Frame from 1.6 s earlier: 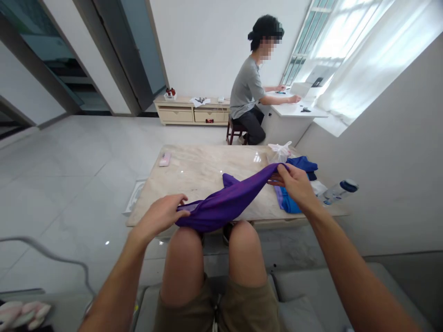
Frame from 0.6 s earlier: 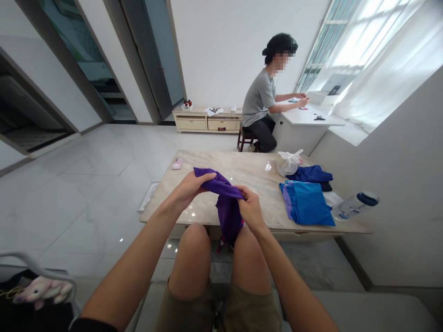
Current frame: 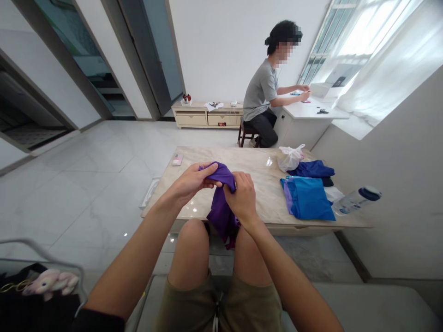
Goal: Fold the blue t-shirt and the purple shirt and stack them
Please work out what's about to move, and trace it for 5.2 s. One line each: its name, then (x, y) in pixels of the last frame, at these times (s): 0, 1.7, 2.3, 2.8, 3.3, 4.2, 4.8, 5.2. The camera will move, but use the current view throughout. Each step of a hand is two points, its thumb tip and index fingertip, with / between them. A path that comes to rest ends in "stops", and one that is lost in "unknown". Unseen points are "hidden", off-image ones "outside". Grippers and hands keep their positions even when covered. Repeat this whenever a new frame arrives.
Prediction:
purple sports t-shirt: (221, 201) (223, 146) (226, 168) (219, 180) (226, 191) (224, 186) (223, 172) (223, 172)
right hand: (227, 184)/(226, 178) (263, 121)/(260, 124) (222, 196)/(224, 182) (245, 204)/(246, 197) (235, 232)/(232, 223) (248, 207)/(245, 209) (238, 177)/(241, 171) (238, 181)/(242, 175)

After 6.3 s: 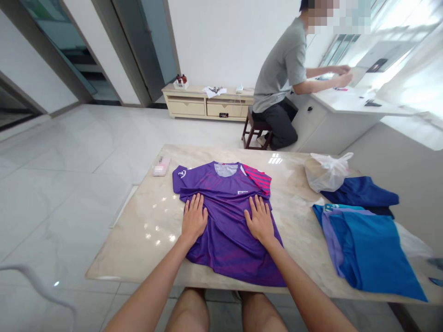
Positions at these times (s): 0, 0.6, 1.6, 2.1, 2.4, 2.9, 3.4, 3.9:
purple sports t-shirt: (227, 217) (225, 240) (222, 237) stops
left hand: (204, 210)/(203, 196) (198, 266)/(200, 268) outside outside outside outside outside outside
right hand: (246, 211)/(250, 198) (258, 265)/(255, 251) outside outside outside outside outside outside

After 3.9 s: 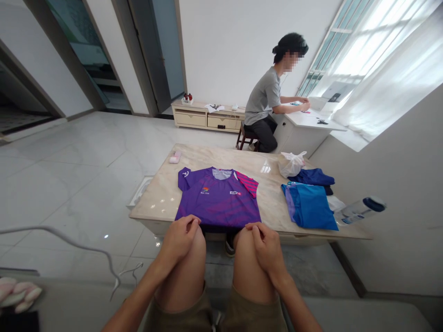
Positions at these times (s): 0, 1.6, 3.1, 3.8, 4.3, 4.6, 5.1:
purple sports t-shirt: (219, 199) (219, 199) (219, 210) (221, 201) (223, 198) (222, 200) (223, 205)
right hand: (253, 225)/(245, 230) (238, 224)/(236, 225) (259, 204)/(266, 199) (255, 174)/(263, 172) (244, 203)/(245, 200) (266, 188)/(268, 189) (271, 184)/(273, 188)

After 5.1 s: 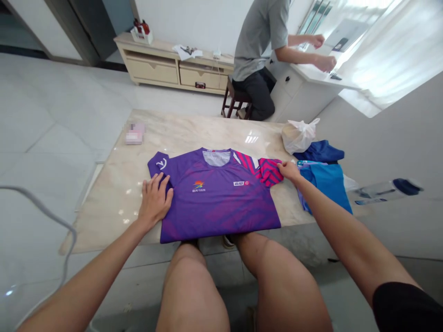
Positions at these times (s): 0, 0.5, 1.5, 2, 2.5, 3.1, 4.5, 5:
left hand: (170, 189)/(169, 177) (169, 188)/(170, 179) (169, 190)/(172, 181) (168, 190)/(170, 181) (169, 189)/(171, 180) (157, 184)/(155, 180) (208, 180)/(207, 170) (207, 195)/(203, 183)
right hand: (276, 164)/(278, 169) (236, 161)/(235, 159) (267, 185)/(263, 180) (266, 185)/(266, 178) (267, 185)/(266, 177) (266, 185)/(266, 177) (268, 185)/(267, 176) (270, 185)/(266, 178)

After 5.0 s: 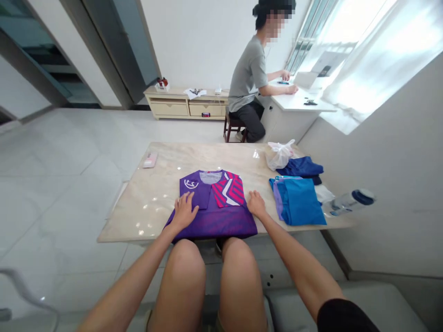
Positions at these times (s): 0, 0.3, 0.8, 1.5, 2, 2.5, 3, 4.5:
left hand: (196, 206)/(195, 197) (178, 262)/(186, 249) (180, 277)/(185, 256) (165, 288)/(166, 262) (173, 253)/(176, 242) (188, 183)/(181, 179) (193, 166)/(188, 166) (191, 260)/(194, 259)
right hand: (248, 199)/(248, 193) (239, 241)/(233, 234) outside/(264, 302) (223, 314)/(251, 281) (246, 287)/(248, 258) (239, 181)/(242, 178) (236, 163)/(238, 163) (224, 259)/(220, 256)

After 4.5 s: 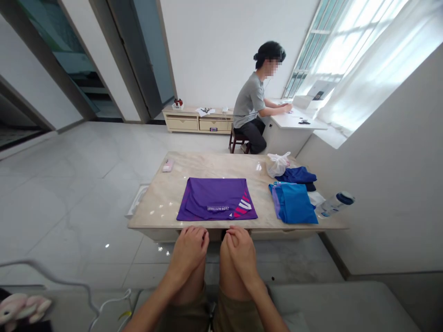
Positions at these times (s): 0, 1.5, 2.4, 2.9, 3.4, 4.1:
purple sports t-shirt: (217, 199) (217, 199) (214, 200) (214, 200) (208, 199) (211, 202)
left hand: (206, 233)/(208, 235) (201, 228)/(203, 232) (234, 199)/(231, 199) (230, 202)/(229, 200) (236, 201)/(231, 195) (237, 197)/(238, 199)
right hand: (231, 233)/(227, 232) (237, 189)/(236, 189) (240, 200)/(249, 197) (243, 200)/(245, 200) (230, 193)/(230, 194) (240, 189)/(238, 198)

